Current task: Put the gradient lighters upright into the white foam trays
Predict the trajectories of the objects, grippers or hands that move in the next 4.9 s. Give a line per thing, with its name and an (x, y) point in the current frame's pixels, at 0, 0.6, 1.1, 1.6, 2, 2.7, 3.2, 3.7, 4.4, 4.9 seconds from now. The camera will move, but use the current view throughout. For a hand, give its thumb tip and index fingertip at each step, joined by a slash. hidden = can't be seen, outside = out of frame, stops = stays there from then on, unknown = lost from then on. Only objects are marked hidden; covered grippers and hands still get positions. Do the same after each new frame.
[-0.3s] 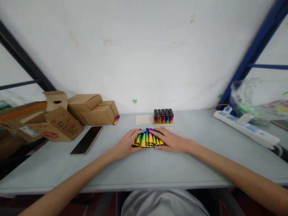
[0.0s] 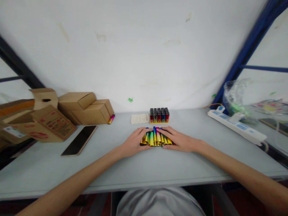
foam tray full of lighters: (159, 116) (159, 116) (159, 116) (159, 116) (159, 116) (159, 116) (159, 116) (171, 114) (175, 112) (175, 112)
white foam tray: (140, 119) (140, 119) (140, 119) (140, 119) (140, 119) (140, 119) (140, 119) (140, 119) (149, 122) (147, 123)
blue-gold gradient lighter: hidden hidden hidden (128, 140) (127, 139) (125, 138) (128, 121) (131, 116) (137, 123) (133, 119)
left hand: (152, 148)/(153, 131) (153, 144)/(155, 129) (152, 147)/(153, 130) (138, 151)/(140, 125) (131, 149)/(134, 132) (129, 147)/(130, 132) (132, 127)/(131, 118) (134, 119)/(135, 108) (146, 127)/(145, 120) (139, 118)/(138, 120)
right hand: (165, 149)/(157, 130) (167, 150)/(159, 129) (167, 150)/(160, 129) (175, 131)/(169, 120) (190, 102)/(185, 101) (178, 114)/(177, 112) (166, 124)/(167, 106) (177, 122)/(177, 107) (190, 105)/(191, 101) (165, 122)/(156, 121)

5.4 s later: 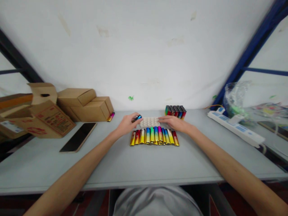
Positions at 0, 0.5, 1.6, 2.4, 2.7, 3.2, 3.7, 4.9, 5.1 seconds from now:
blue-gold gradient lighter: (137, 119) (135, 115) (135, 119) (155, 113) (158, 113) stops
left hand: (143, 120)/(141, 120) (141, 113)/(140, 119) (137, 113)/(137, 122) (162, 111)/(159, 110) (163, 110)/(158, 108) (165, 112)/(160, 109) (158, 109)/(156, 105) (150, 118)/(151, 112) (146, 118)/(143, 108)

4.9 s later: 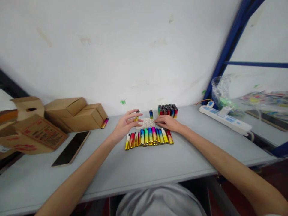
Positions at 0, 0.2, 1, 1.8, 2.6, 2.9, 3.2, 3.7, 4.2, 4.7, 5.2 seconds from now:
silver-gold gradient lighter: (137, 117) (134, 121) (131, 125) (133, 124) (149, 115) (150, 115) (151, 116) stops
blue-gold gradient lighter: hidden hidden hidden hidden hidden hidden hidden (143, 136) (143, 136) (138, 126) (132, 126)
left hand: (141, 121)/(143, 115) (138, 121)/(135, 111) (133, 119)/(131, 130) (139, 123)/(132, 132) (152, 115)/(150, 113) (153, 116)/(150, 112) (154, 116)/(153, 113) (150, 117)/(149, 111) (143, 142)/(145, 128) (140, 134)/(141, 124) (136, 125)/(133, 115)

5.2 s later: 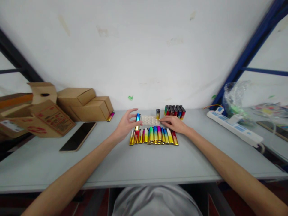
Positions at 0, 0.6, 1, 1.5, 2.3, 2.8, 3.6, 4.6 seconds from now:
blue-gold gradient lighter: (138, 122) (136, 121) (135, 119) (133, 117) (158, 115) stops
green-gold gradient lighter: hidden hidden hidden hidden (151, 134) (151, 134) (151, 134) (140, 121)
left hand: (143, 121)/(140, 111) (140, 115)/(141, 122) (142, 118)/(134, 126) (140, 117)/(134, 124) (161, 115)/(161, 111) (160, 116)/(160, 113) (152, 136)/(153, 124) (146, 122)/(143, 112)

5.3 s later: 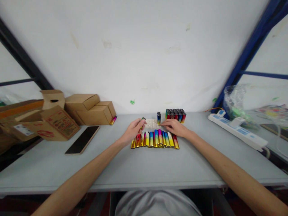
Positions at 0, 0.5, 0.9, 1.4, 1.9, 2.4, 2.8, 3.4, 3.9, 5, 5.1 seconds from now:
green-gold gradient lighter: (142, 122) (139, 123) (139, 123) (151, 116) (159, 120) stops
silver-gold gradient lighter: hidden hidden hidden hidden hidden hidden hidden (146, 138) (147, 122) (148, 127) (148, 126)
left hand: (146, 120)/(146, 125) (144, 123)/(140, 128) (144, 123)/(141, 128) (153, 118)/(153, 117) (160, 121)/(160, 117) (159, 123)/(161, 117) (156, 124)/(157, 115) (150, 148)/(151, 132) (150, 125)/(148, 114) (154, 128)/(147, 134) (154, 127)/(150, 131)

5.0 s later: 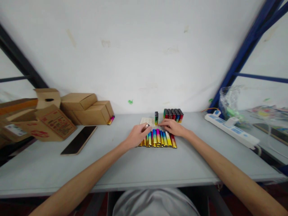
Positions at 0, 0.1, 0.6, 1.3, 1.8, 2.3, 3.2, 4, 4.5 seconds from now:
silver-gold gradient lighter: (146, 127) (147, 126) (154, 120) (157, 120) stops
blue-gold gradient lighter: hidden hidden (149, 138) (149, 138) (149, 138) (146, 130) (144, 124) (140, 128) (144, 114)
left hand: (152, 128)/(145, 134) (152, 126)/(148, 131) (156, 120)/(155, 117) (159, 122)/(157, 117) (151, 139)/(151, 127) (148, 140)/(150, 124) (149, 124)/(148, 126) (147, 126)/(141, 132) (148, 113)/(148, 114)

